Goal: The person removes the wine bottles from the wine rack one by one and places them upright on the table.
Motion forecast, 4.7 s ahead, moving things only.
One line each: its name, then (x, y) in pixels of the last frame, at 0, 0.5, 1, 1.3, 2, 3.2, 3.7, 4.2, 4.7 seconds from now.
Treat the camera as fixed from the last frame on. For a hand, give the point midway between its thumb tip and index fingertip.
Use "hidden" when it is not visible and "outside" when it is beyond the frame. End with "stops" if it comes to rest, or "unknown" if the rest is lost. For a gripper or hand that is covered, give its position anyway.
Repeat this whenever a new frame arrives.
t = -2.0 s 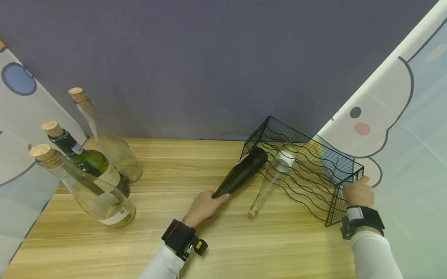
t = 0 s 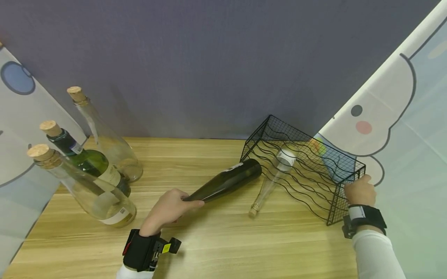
slender dark green wine bottle: (224, 182) (227, 182) (229, 180) (231, 178) (233, 174) (200, 157) (189, 159) (188, 162) (186, 164)
left hand: (190, 209) (195, 211) (195, 211) (198, 210) (204, 206) (177, 193) (171, 190) stops

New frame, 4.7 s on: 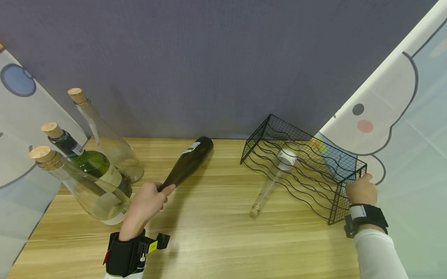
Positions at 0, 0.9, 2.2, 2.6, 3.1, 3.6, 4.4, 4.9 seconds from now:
slender dark green wine bottle: (186, 164) (187, 165) (184, 163) (186, 165) (188, 163) (188, 161) (195, 163) (195, 159)
left hand: (170, 192) (169, 193) (141, 168) (152, 175) (168, 178) (195, 182) (207, 189) (206, 179)

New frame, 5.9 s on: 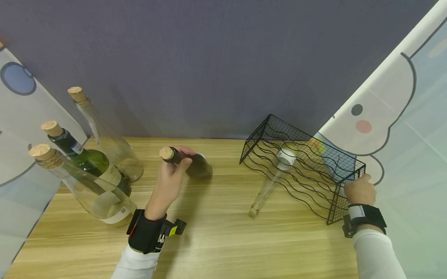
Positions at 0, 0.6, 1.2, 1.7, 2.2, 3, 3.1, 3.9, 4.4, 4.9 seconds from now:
slender dark green wine bottle: (193, 164) (197, 170) (203, 178) (204, 184) (206, 186) (206, 186) (206, 185) (203, 181) (197, 173) (185, 165)
left hand: (189, 156) (197, 157) (206, 157) (211, 157) (214, 162) (213, 162) (213, 162) (209, 157) (200, 150) (185, 138)

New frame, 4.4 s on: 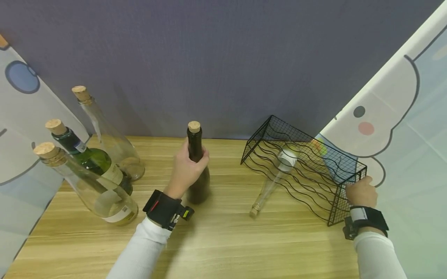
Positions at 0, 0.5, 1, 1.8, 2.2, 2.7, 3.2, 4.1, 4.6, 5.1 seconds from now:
slender dark green wine bottle: (199, 173) (187, 165) (183, 160) (164, 147) (153, 144) (147, 144) (146, 143) (143, 140) stops
left hand: (202, 150) (187, 138) (182, 133) (157, 117) (142, 114) (133, 113) (133, 114) (131, 107) (175, 104) (222, 124)

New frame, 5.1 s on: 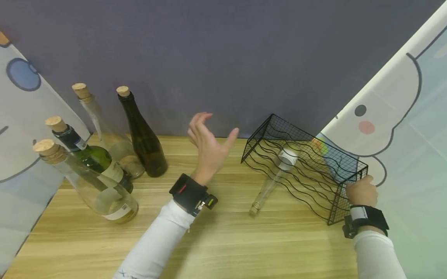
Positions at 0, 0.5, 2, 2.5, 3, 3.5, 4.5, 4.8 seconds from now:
clear wine bottle with white and gold label: (276, 176) (276, 176) (276, 176) (276, 175) (276, 174) (275, 175) (271, 179) (268, 182)
left hand: (222, 122) (267, 163) (269, 195) (269, 192) (268, 193) (266, 190) (261, 203) (258, 202)

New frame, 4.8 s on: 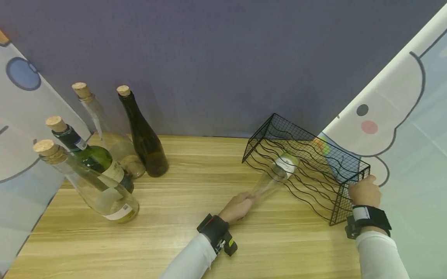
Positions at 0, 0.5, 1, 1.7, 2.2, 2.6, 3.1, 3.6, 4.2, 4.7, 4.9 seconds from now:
clear wine bottle with white and gold label: (270, 182) (264, 185) (262, 184) (254, 186) (251, 187) (248, 189) (245, 192) (241, 191) (241, 183) (238, 171) (236, 164)
left hand: (259, 203) (249, 207) (244, 209) (233, 208) (229, 207) (224, 208) (213, 212) (208, 211) (208, 202) (208, 197) (209, 191)

